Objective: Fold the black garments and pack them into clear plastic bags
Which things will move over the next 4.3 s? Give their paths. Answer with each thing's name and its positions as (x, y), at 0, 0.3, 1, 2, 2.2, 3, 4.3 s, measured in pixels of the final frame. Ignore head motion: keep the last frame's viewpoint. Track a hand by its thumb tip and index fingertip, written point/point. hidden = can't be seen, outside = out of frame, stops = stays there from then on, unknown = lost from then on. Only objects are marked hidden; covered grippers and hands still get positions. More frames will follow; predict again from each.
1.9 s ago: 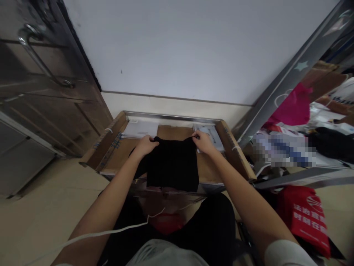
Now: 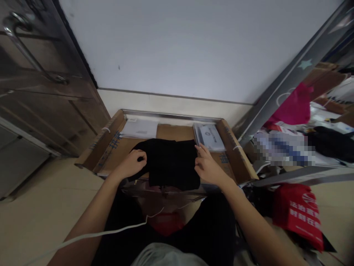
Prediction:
black garment: (171, 154) (168, 153) (168, 153) (191, 157) (192, 157) (187, 151) (183, 156)
left hand: (144, 160)/(145, 163) (154, 150)/(151, 148) (153, 149)/(161, 138) (186, 156)/(184, 147) (185, 151)/(183, 146) (185, 147)/(186, 139) (135, 133)/(138, 133)
right hand: (198, 166)/(196, 169) (177, 162)/(171, 155) (182, 155)/(177, 156) (196, 150)/(196, 151) (195, 149)/(195, 151) (192, 140)/(180, 142) (186, 153)/(185, 151)

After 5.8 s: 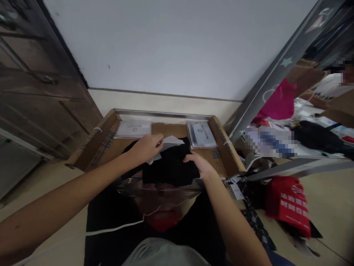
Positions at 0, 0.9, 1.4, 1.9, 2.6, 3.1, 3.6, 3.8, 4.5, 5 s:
black garment: hidden (182, 158) (179, 156) (177, 159) (178, 160) (178, 160) (178, 153) (172, 148) (166, 156) (172, 158)
clear plastic bag: (166, 145) (166, 143) (164, 154) (164, 154) (168, 153) (170, 151) (173, 152) (166, 153) (166, 161) (170, 158)
left hand: (162, 144)/(162, 145) (167, 153)/(171, 155) (167, 152)/(168, 151) (174, 152)/(174, 154) (176, 154)/(175, 156) (175, 155)/(175, 156) (176, 150)/(176, 151) (168, 142)/(167, 143) (168, 147)/(168, 147) (171, 154)/(172, 152)

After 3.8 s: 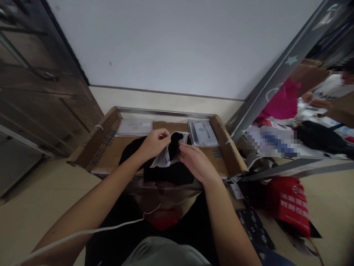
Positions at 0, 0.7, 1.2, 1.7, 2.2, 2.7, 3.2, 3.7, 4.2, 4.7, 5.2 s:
black garment: (174, 146) (168, 155) (174, 157) (170, 156) (169, 151) (165, 148) (160, 150) (162, 129) (168, 148) stops
clear plastic bag: (168, 151) (167, 159) (172, 156) (170, 155) (169, 151) (165, 148) (160, 150) (162, 128) (168, 148) stops
left hand: (170, 140)/(169, 142) (169, 145)/(169, 145) (173, 152)/(174, 150) (169, 147)/(168, 152) (158, 137)/(158, 136) (151, 135)/(149, 133) (157, 139)/(157, 141) (141, 128)/(138, 130) (158, 144)/(162, 142) (163, 146)/(165, 138) (162, 146)/(165, 138)
right hand: (179, 147)/(177, 144) (184, 150)/(182, 147) (188, 143)/(186, 144) (186, 141)/(185, 141) (190, 138)/(190, 139) (181, 139)/(178, 135) (163, 139)/(157, 139) (187, 138)/(183, 139) (178, 147)/(171, 143) (166, 149)/(165, 139) (166, 149)/(167, 139)

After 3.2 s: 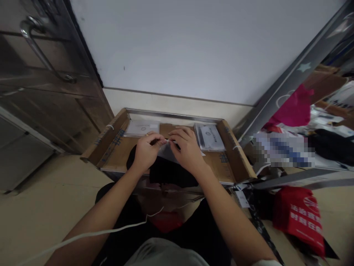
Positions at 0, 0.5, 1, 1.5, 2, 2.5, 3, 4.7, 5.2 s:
black garment: (168, 151) (168, 131) (173, 149) (171, 148) (172, 146) (171, 145) (168, 147) (206, 135) (203, 133)
clear plastic bag: (168, 151) (169, 130) (173, 149) (171, 148) (172, 146) (172, 146) (168, 148) (209, 136) (206, 132)
left hand: (165, 140)/(165, 142) (150, 129)/(148, 131) (165, 145)/(169, 143) (169, 148)/(171, 139) (169, 148)/(171, 140) (169, 148)/(170, 140) (158, 146)/(162, 139) (151, 149)/(154, 144) (152, 149)/(154, 144)
right hand: (171, 141)/(165, 141) (194, 141)/(190, 142) (184, 149)/(177, 145) (173, 151)/(171, 141) (172, 151)/(173, 140) (173, 149)/(178, 140) (173, 146)/(174, 137) (214, 133)/(218, 125) (196, 141)/(205, 130)

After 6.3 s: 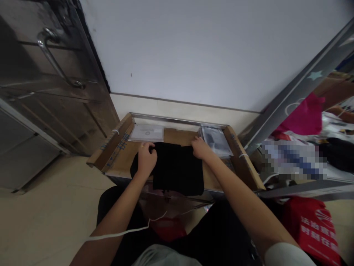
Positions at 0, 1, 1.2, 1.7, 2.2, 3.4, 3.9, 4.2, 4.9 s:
black garment: (171, 166) (175, 166) (177, 168) (177, 166) (177, 155) (171, 160) (175, 158) (170, 157) (181, 167)
left hand: (151, 150)/(154, 147) (158, 146)/(161, 141) (176, 148)/(175, 145) (165, 144)/(161, 147) (162, 137)/(163, 133) (153, 152)/(154, 153) (162, 159)/(166, 148) (153, 154)/(161, 143) (186, 152)/(188, 149)
right hand: (195, 149)/(192, 146) (194, 140)/(192, 139) (195, 140)/(192, 139) (197, 140)/(193, 140) (200, 136)/(198, 135) (188, 165)/(185, 163) (169, 173)/(169, 162) (182, 164)/(179, 158) (194, 158)/(191, 153)

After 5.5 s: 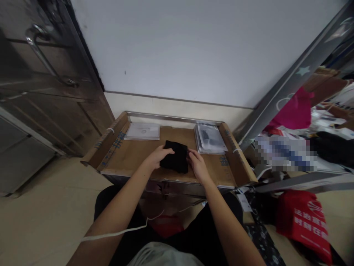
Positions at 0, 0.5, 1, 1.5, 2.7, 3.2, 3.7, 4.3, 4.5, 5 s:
black garment: (176, 157) (179, 154) (181, 153) (178, 154) (178, 155) (175, 157) (173, 158) (174, 148) (171, 145) (163, 153)
clear plastic bag: (143, 131) (143, 131) (146, 130) (153, 129) (172, 149) (170, 152) (172, 157) (171, 152) (169, 147) (155, 152)
left hand: (175, 152)/(175, 149) (170, 143)/(167, 143) (138, 137)/(141, 135) (146, 136)/(149, 135) (170, 147)/(172, 147) (175, 147)/(175, 147) (176, 147)/(177, 148) (173, 139)/(174, 140) (168, 135)/(169, 136) (167, 144)/(169, 143)
right hand: (189, 152)/(187, 149) (184, 147)/(177, 147) (186, 152)/(184, 150) (183, 154)/(183, 150) (178, 153)/(181, 147) (175, 148)/(174, 147) (171, 150)/(171, 148) (171, 153)/(171, 150) (189, 155)/(192, 143) (181, 150)/(180, 148)

